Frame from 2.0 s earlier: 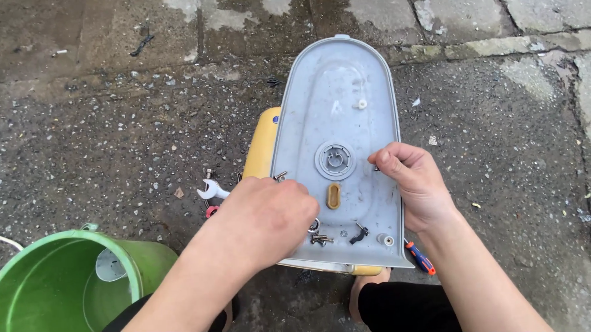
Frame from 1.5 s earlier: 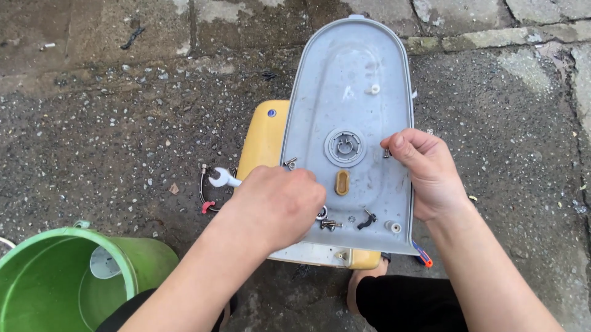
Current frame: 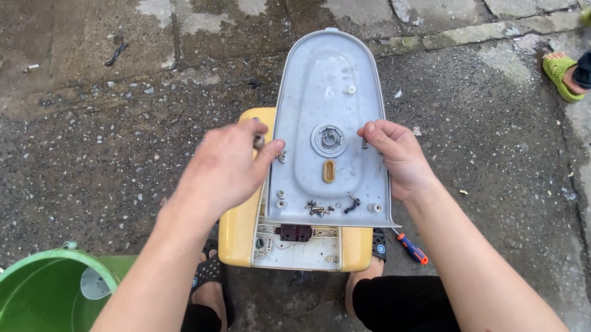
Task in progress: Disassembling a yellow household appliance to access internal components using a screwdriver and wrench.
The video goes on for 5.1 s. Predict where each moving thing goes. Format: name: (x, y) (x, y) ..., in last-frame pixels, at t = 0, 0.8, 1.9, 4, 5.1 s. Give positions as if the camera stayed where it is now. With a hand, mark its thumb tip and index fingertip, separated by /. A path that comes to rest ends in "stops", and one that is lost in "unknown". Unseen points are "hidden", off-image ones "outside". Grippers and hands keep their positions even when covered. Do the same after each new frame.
grey plastic cover panel: (330, 136) (417, 122) (318, 111) (341, 151) (307, 144)
silver combination wrench: (259, 141) (331, 166) (242, 184) hidden (261, 172)
orange and blue screwdriver: (406, 243) (406, 243) (416, 245) (420, 199) (344, 166)
reversible metal screwdriver shaft: (393, 230) (393, 230) hidden (402, 126) (333, 138)
left hand: (274, 142)/(264, 133) (350, 169)/(350, 174) (274, 173)/(288, 171) unknown
right hand: (364, 123)/(358, 134) (503, 155)/(492, 164) (414, 217)/(413, 213) (382, 195)/(379, 212) (338, 174)/(351, 186)

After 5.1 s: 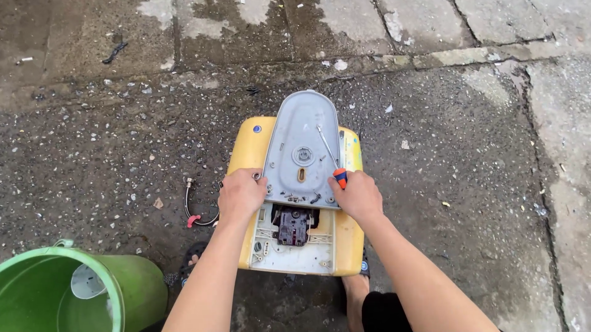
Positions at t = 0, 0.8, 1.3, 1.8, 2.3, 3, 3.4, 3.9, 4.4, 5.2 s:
silver combination wrench: (257, 177) (252, 208) (263, 218) (272, 231) stops
orange and blue screwdriver: (339, 174) (404, 189) (397, 187) (362, 187) (313, 142) (307, 144) (302, 146) (310, 150) (297, 148) (294, 148)
reversible metal screwdriver shaft: (327, 147) (408, 121) (393, 122) (380, 131) (353, 100) hidden hidden hidden hidden hidden
left hand: (261, 180)/(262, 175) (240, 186)/(241, 184) (249, 190)/(237, 182) (285, 186)/(292, 167) (311, 168)/(298, 144) (313, 161)/(307, 114) (309, 158)/(301, 115) (312, 165)/(313, 126) (304, 157)/(296, 120) (302, 157)/(292, 122)
right hand: (333, 182)/(344, 194) (383, 169)/(391, 220) (380, 174)/(396, 217) (353, 164)/(347, 198) (351, 150)/(328, 172) (318, 189)/(314, 186) (339, 181)/(319, 173) (324, 184)/(322, 184) (310, 194)/(302, 196) (300, 188)/(301, 194)

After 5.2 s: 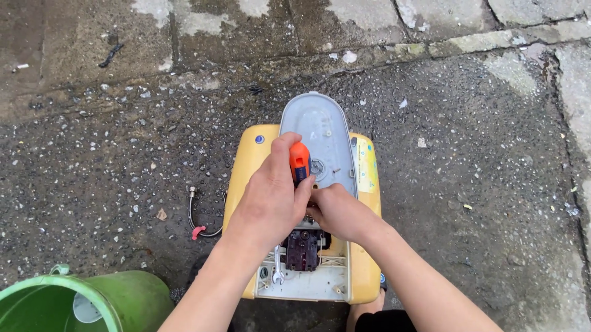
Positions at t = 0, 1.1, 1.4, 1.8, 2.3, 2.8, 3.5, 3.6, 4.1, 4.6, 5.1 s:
orange and blue screwdriver: (300, 170) (273, 166) (264, 158) (289, 162) (304, 169) (309, 171) (387, 229) (390, 223) (363, 222) (328, 186) (328, 171)
reversible metal screwdriver shaft: hidden (319, 210) (299, 201) (386, 166) (400, 147) (413, 143) (444, 190) (423, 202) (419, 199) hidden hidden
left hand: (310, 180)/(297, 140) (256, 135)/(218, 108) (230, 115)/(195, 106) (268, 140)/(228, 132) (278, 154)/(247, 160) (285, 162)/(252, 159) (365, 255)/(381, 269) (381, 266)/(394, 278) (325, 257)/(346, 244) (337, 201)/(322, 154) (337, 189)/(337, 144)
right hand: (308, 206)/(309, 212) (307, 201)/(297, 198) (304, 199)/(288, 218) (409, 155)/(398, 154) (434, 140)/(427, 141) (444, 132)/(438, 135) (454, 144)/(438, 146) (468, 144)/(453, 157) (424, 154)/(406, 170) (327, 210)/(321, 206) (332, 200)/(337, 208)

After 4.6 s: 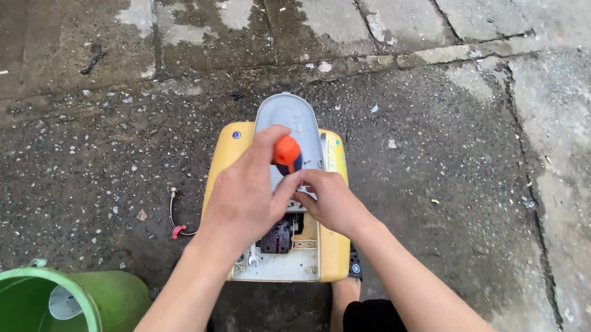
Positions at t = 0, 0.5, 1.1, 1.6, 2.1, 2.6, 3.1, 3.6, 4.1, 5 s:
orange and blue screwdriver: (289, 161) (292, 154) (283, 146) (248, 146) (281, 161) (258, 145) (271, 149) (245, 143) (246, 151) (244, 142)
left hand: (297, 175)/(283, 134) (301, 169)/(300, 130) (293, 160)/(289, 117) (259, 145)/(240, 104) (288, 172)/(287, 134) (270, 148)/(256, 109) (282, 158)/(274, 120) (248, 132)/(226, 97) (256, 149)/(239, 114) (250, 136)/(231, 104)
right hand: (296, 193)/(291, 190) (303, 188)/(307, 195) (288, 190)/(290, 192) (300, 195)/(284, 185) (307, 198)/(296, 194) (306, 202)/(295, 190) (303, 203)/(291, 199) (290, 208)/(282, 197) (295, 200)/(293, 185) (292, 202)/(284, 199)

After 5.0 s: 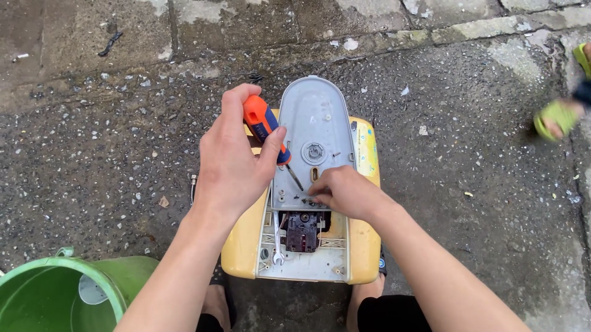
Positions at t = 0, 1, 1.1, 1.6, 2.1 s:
orange and blue screwdriver: (273, 140) (245, 150) (245, 152) (241, 189) (269, 184)
reversible metal screwdriver shaft: (295, 178) (281, 182) (284, 186) (286, 225) (310, 223)
small metal screw: (309, 198) (307, 184) (312, 187) (316, 207) (329, 207)
left hand: (280, 133)/(259, 96) (238, 127)/(196, 82) (237, 134)/(190, 87) (226, 159)/(168, 109) (258, 155)/(207, 105)
right hand: (319, 200)/(311, 196) (315, 188)/(308, 181) (319, 193)/(310, 180) (325, 210)/(310, 180) (335, 215)/(320, 180)

